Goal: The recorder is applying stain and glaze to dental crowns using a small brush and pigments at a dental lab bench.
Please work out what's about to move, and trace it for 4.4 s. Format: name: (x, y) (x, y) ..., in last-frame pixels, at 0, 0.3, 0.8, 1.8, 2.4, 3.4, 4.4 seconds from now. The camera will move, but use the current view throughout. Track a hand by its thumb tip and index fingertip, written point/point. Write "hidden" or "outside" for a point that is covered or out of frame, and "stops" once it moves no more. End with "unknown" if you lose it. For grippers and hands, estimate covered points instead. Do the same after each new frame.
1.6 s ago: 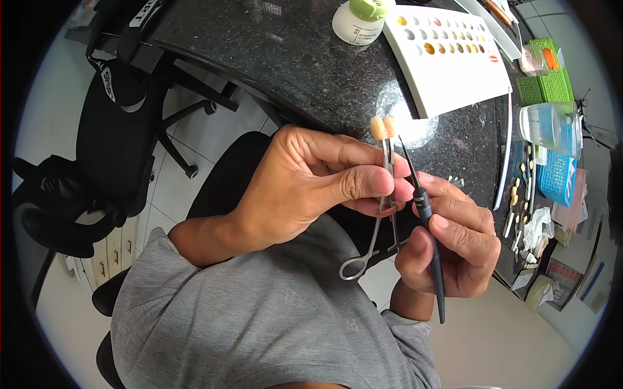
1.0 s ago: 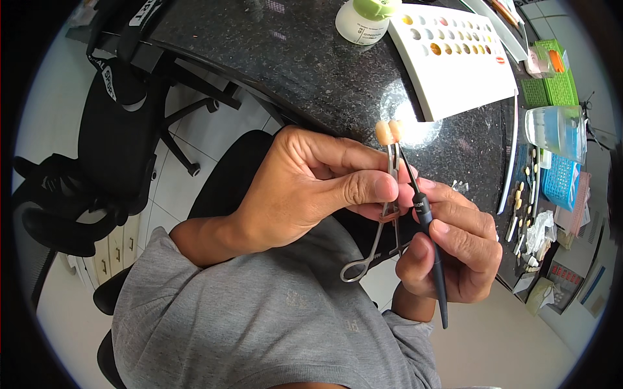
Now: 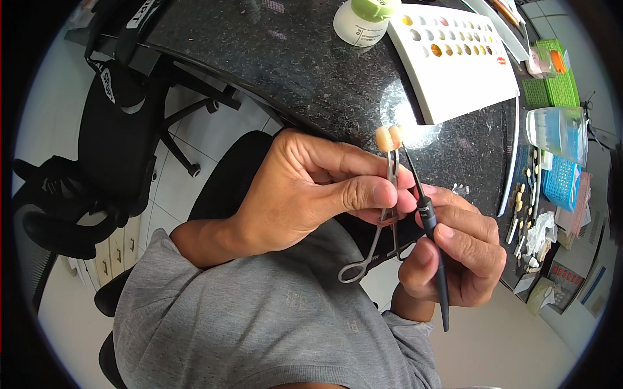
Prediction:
dark-handled fine brush: (434, 237) (433, 237) (440, 242) (508, 187) (435, 237) stops
left hand: (389, 190)/(406, 179) (388, 188)/(405, 178) (387, 192)/(403, 178) (370, 210)/(392, 179) (388, 187)/(407, 178) stops
right hand: (403, 229)/(442, 224) (405, 231)/(444, 226) (416, 241)/(455, 235) (499, 164)/(509, 163) (411, 233)/(446, 225) (409, 227)/(443, 221) (413, 227)/(444, 222)

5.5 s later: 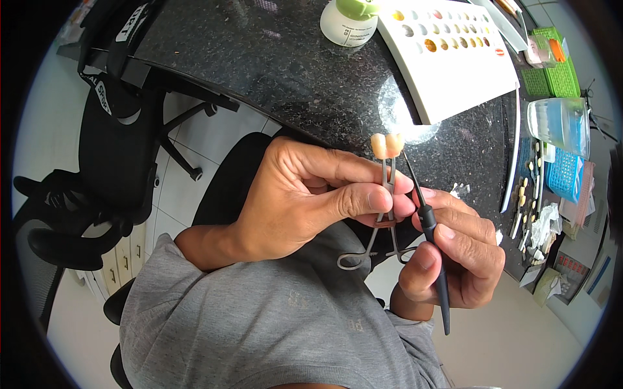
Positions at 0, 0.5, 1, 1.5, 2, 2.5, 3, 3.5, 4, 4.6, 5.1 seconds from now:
dark-handled fine brush: (434, 240) (434, 240) (430, 241) (430, 241) (435, 240) (428, 242) (430, 242) (426, 244) (492, 242) (509, 192) (431, 245)
right hand: (411, 232)/(445, 226) (412, 231)/(444, 224) (409, 236)/(441, 229) (408, 235)/(441, 227) (413, 233)/(445, 225) (407, 238)/(439, 231) (406, 235)/(439, 230) (403, 237)/(436, 232) (458, 236)/(497, 223) (491, 164)/(503, 154) (409, 252)/(448, 238)

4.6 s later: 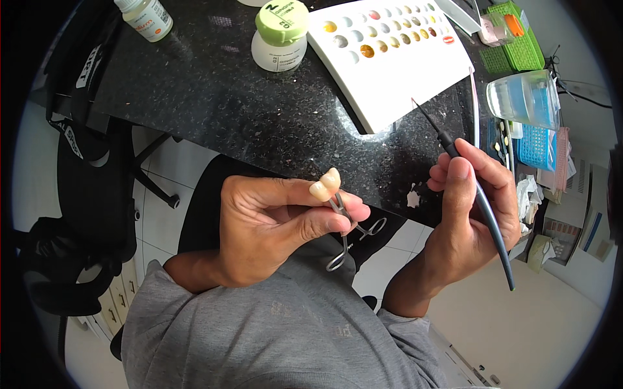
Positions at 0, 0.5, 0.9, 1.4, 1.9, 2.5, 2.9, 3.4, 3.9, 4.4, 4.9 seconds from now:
dark-handled fine brush: (474, 183) (396, 251) (392, 251) (392, 251) (391, 252) (392, 252) (393, 250) (395, 250) (394, 255) (492, 182) (487, 180)
left hand: (335, 226)/(345, 192) (348, 211)/(356, 193) (347, 206)/(359, 186) (347, 209)/(358, 195) (349, 209)/(357, 197) (348, 211)/(358, 193) (350, 211)/(360, 193) (351, 212)/(360, 193) (350, 209)/(359, 194) (330, 231)/(338, 198) (328, 236)/(342, 201)
right hand: (452, 158)/(464, 146) (376, 259)/(411, 242) (364, 254)/(401, 240) (364, 257)/(402, 241) (367, 253)/(404, 242) (369, 251)/(405, 240) (370, 249)/(404, 242) (376, 245)/(406, 239) (381, 274)/(412, 255) (479, 162)/(489, 155) (471, 162)/(481, 154)

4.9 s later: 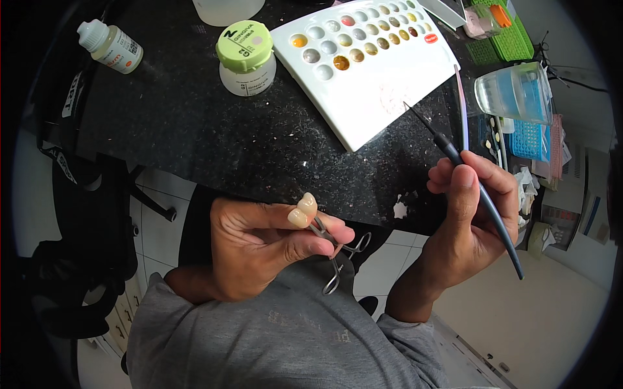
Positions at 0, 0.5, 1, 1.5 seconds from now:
dark-handled fine brush: (475, 182) (420, 268) (382, 254) (380, 255)
left hand: (316, 249)/(327, 216) (332, 229)/(347, 209) (328, 224)/(347, 211) (326, 223)/(347, 212)
right hand: (458, 164)/(469, 155) (409, 296)/(427, 253) (354, 264)/(388, 252) (353, 263)/(388, 253)

